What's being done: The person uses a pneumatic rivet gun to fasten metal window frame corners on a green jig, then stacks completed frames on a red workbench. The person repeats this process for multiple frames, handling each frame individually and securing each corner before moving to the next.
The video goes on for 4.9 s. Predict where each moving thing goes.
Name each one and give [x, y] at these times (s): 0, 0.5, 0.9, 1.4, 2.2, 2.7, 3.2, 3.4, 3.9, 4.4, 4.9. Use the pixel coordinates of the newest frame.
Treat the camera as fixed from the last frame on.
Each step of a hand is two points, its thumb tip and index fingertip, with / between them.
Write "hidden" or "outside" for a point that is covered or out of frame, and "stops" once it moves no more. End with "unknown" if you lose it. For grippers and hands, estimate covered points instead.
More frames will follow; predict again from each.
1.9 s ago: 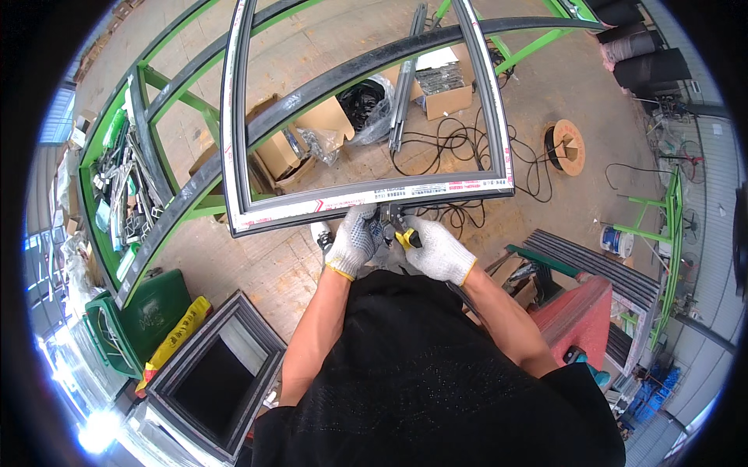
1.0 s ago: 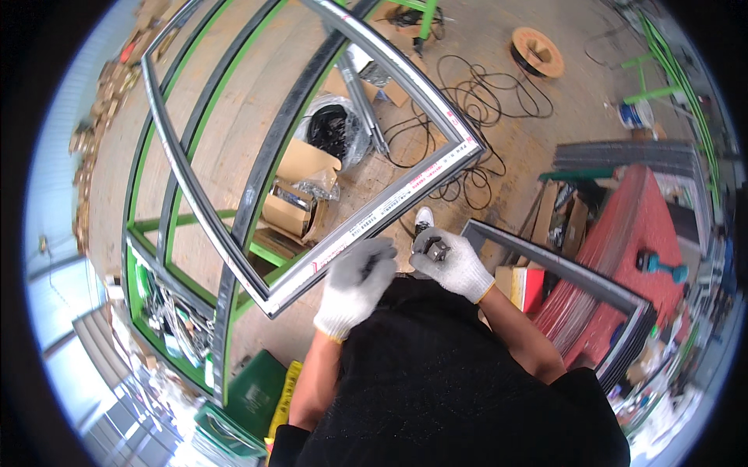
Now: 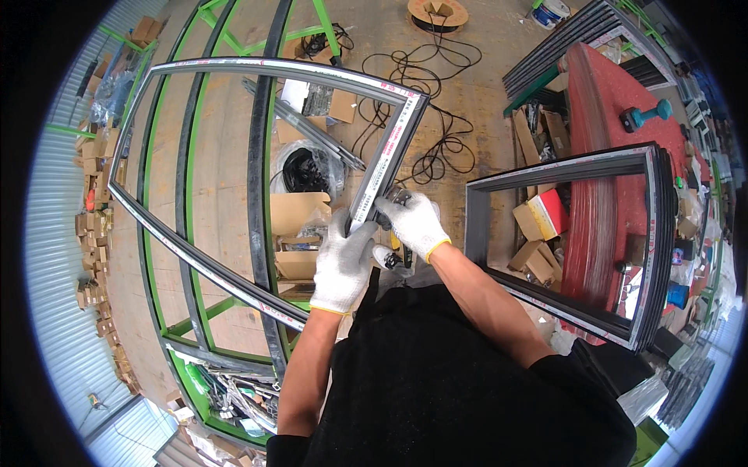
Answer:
dark metal window frame with white tape: [269, 181] [265, 186] [265, 182] [257, 169] [226, 169] [268, 47] outside [647, 80] [634, 251] [574, 249] [519, 276]
yellow and black pliers: [397, 208] [397, 209] [407, 212] [407, 263] [291, 67] outside hidden hidden [585, 449] [540, 402] [506, 390]
long black rubber seal strip: [421, 146] [421, 144] [421, 147] [418, 138] [377, 81] [403, 88] [439, 76] [457, 85] [470, 112] [468, 109] [454, 113]
left hand: [367, 243]/[372, 226] [363, 242]/[370, 227] [363, 252]/[366, 234] [390, 285]/[384, 247] [305, 313]/[302, 321] [334, 233]/[344, 247] outside outside [510, 146]/[505, 127] [498, 170]/[497, 155] [459, 159]/[458, 157]
right hand: [378, 202]/[379, 205] [378, 199]/[376, 201] [389, 208]/[392, 214] [396, 293]/[387, 271] [291, 90]/[307, 71] outside unknown

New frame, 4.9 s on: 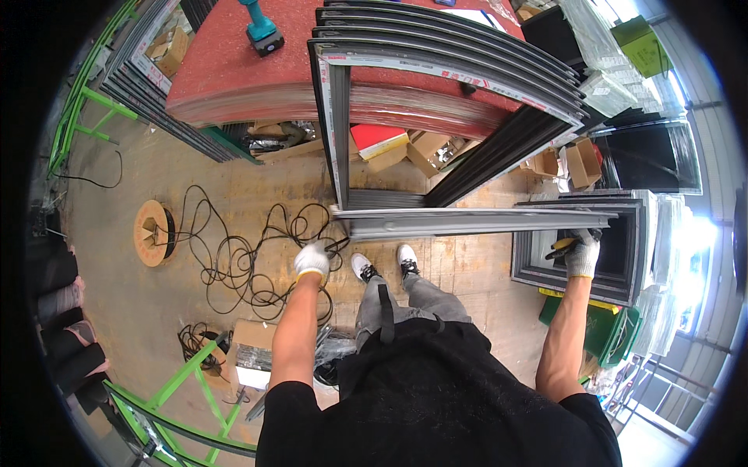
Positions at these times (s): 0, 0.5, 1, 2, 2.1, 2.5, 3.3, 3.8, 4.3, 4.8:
dark metal window frame with white tape: [462, 224] [473, 243] [476, 246] [486, 215] [487, 217] [480, 211] [442, 201] [443, 190] [421, 162] [416, 151]
yellow and black pliers: [567, 245] [576, 252] [583, 252] [590, 242] [590, 242] [580, 245] [578, 244] [563, 228] [541, 191] [535, 180]
long black rubber seal strip: [275, 257] [269, 259] [279, 264] [287, 254] [283, 258] [256, 246] [262, 268] [270, 274] [295, 255] [277, 242]
left hand: [324, 252]/[320, 249] [323, 249]/[322, 251] [351, 256]/[348, 262] [321, 251]/[322, 258] [317, 257]/[320, 265] [298, 237]/[292, 238] [343, 201]/[333, 184] [354, 190]/[341, 181] [315, 144]/[303, 143] [295, 126]/[287, 134]
right hand: [577, 226]/[582, 221] [592, 226]/[593, 214] [603, 227]/[600, 218] [602, 221]/[599, 211] [601, 220]/[599, 212] [589, 225]/[592, 214] [585, 219]/[592, 210] [569, 205]/[574, 200] [540, 169]/[546, 160] [538, 156]/[538, 154]

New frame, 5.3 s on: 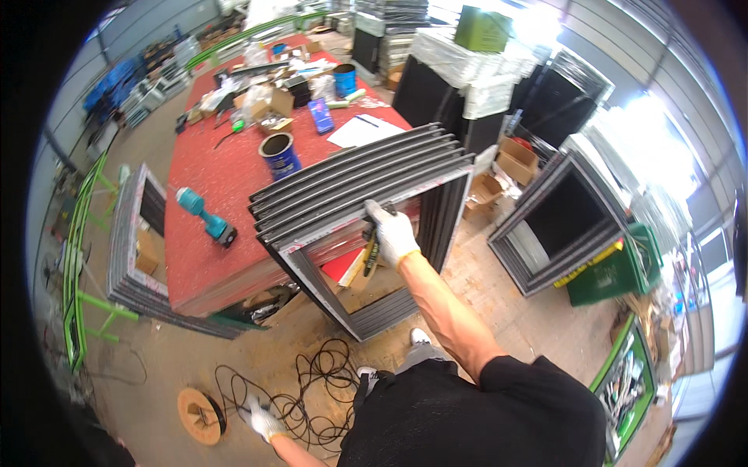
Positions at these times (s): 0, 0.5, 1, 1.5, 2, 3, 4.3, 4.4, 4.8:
yellow and black pliers: [373, 248] [360, 252] [381, 259] [552, 214] [597, 191] hidden [566, 212] [555, 231] [529, 258]
long black rubber seal strip: [298, 397] [295, 407] [302, 403] [356, 368] [410, 339] [427, 369] [424, 355] [424, 358] [399, 366]
dark metal window frame with white tape: [559, 222] [559, 222] [559, 222] [559, 222] [557, 225] [552, 236] [558, 220] stops
left hand: [245, 395]/[240, 403] [265, 419]/[270, 418] [292, 408]/[298, 411] [348, 377]/[355, 384] [428, 365]/[420, 377] [493, 360]/[493, 369] [476, 366]/[478, 371] [474, 362]/[475, 369] [449, 380]/[450, 383]
right hand: [369, 201]/[365, 213] [364, 199]/[363, 206] [360, 212]/[357, 225] [528, 218]/[535, 220] [588, 198]/[587, 201] [571, 194]/[572, 193] [550, 224]/[553, 226] [538, 247]/[541, 247] [499, 265]/[503, 268]

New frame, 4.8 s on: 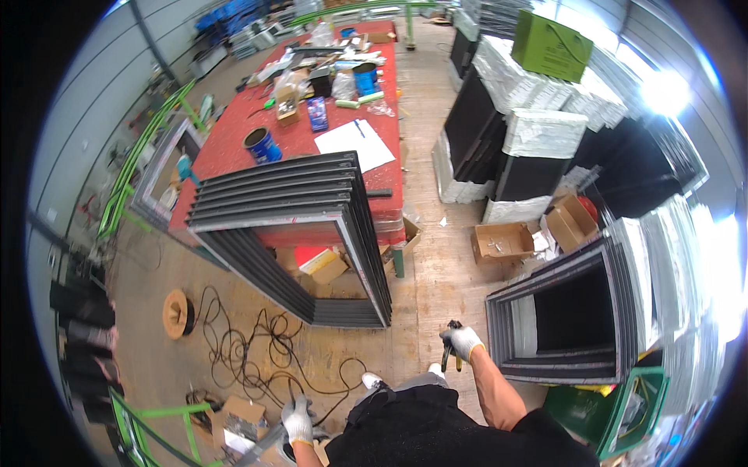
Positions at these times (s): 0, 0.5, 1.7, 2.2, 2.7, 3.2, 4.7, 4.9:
dark metal window frame with white tape: [304, 269] [304, 269] [304, 269] [304, 269] [284, 267] [272, 305] [281, 285] [281, 288]
yellow and black pliers: [451, 347] [414, 203] [369, 162] stops
long black rubber seal strip: [269, 356] [260, 347] [196, 321] [192, 308] [195, 280] [191, 300] [172, 313] [182, 318]
stack of dark metal window frames: [298, 239] [298, 239] [298, 239] [288, 222] [266, 214] [243, 246] [270, 249] [271, 249]
left hand: [298, 396]/[305, 401] [255, 386]/[266, 393] [154, 302]/[159, 304] [174, 305]/[179, 310] [215, 274]/[222, 279] [251, 318]/[248, 302] [205, 322]/[212, 319] [244, 336]/[261, 320]
right hand: [440, 332]/[443, 338] [425, 189]/[423, 202] [319, 235]/[315, 234] [293, 184]/[288, 189] [261, 169]/[252, 182] [241, 200]/[233, 209] [271, 198]/[255, 193] [273, 207]/[252, 203]

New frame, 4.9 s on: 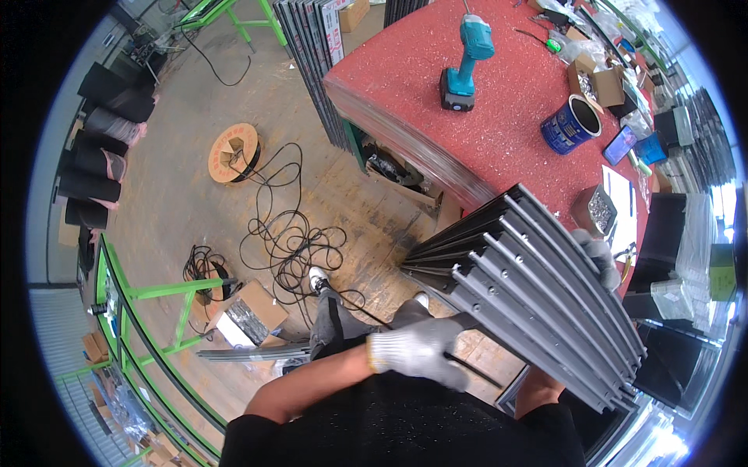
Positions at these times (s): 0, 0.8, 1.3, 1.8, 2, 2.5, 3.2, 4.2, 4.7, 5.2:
dark metal window frame with white tape: [508, 333] [451, 307] [369, 229] [386, 198] [400, 196] [372, 189] stops
long black rubber seal strip: [298, 251] [235, 245] [204, 208] [217, 185] [225, 179] [285, 213] [354, 295] [453, 380] [495, 403] [431, 422]
stack of dark metal window frames: [538, 292] [474, 268] [378, 177] [399, 143] [417, 139] [382, 157] stops
dark metal window frame with white tape: [570, 415] [570, 415] [570, 415] [570, 415] [570, 415] [570, 415] [570, 415] [569, 409] [566, 409] [547, 392]
left hand: [450, 381]/[453, 342] [433, 310]/[463, 250] [306, 169]/[332, 133] [317, 124]/[333, 111] [325, 115]/[337, 112] [309, 96]/[319, 102] [352, 296]/[356, 285] [437, 413]/[434, 402] [490, 412]/[489, 409] [465, 436]/[462, 433]
right hand: [605, 295]/[604, 280] [571, 246]/[520, 184] [430, 89]/[386, 80] [427, 81]/[401, 76] [433, 95]/[408, 89] [397, 228]/[392, 234] [486, 359]/[483, 368] [603, 425]/[604, 425] [593, 429]/[597, 427] [575, 421]/[585, 408]

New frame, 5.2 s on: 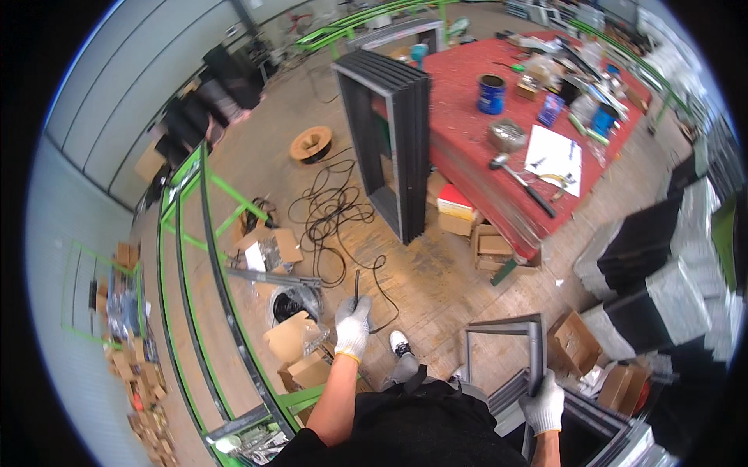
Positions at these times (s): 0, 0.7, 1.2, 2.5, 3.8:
long black rubber seal strip: [339, 239] [278, 234] [261, 214] [309, 199] [358, 180]
dark metal window frame with white tape: [503, 374] [296, 137] [215, 189] [212, 309] hidden
left hand: [367, 297]/[368, 303] [346, 269]/[363, 272] [278, 268]/[279, 268] [309, 337]/[313, 344] [350, 222]/[350, 221]
right hand: [525, 396]/[541, 377] [390, 126]/[404, 61] [289, 120]/[294, 104] [257, 291]/[266, 297] [568, 197]/[575, 211]

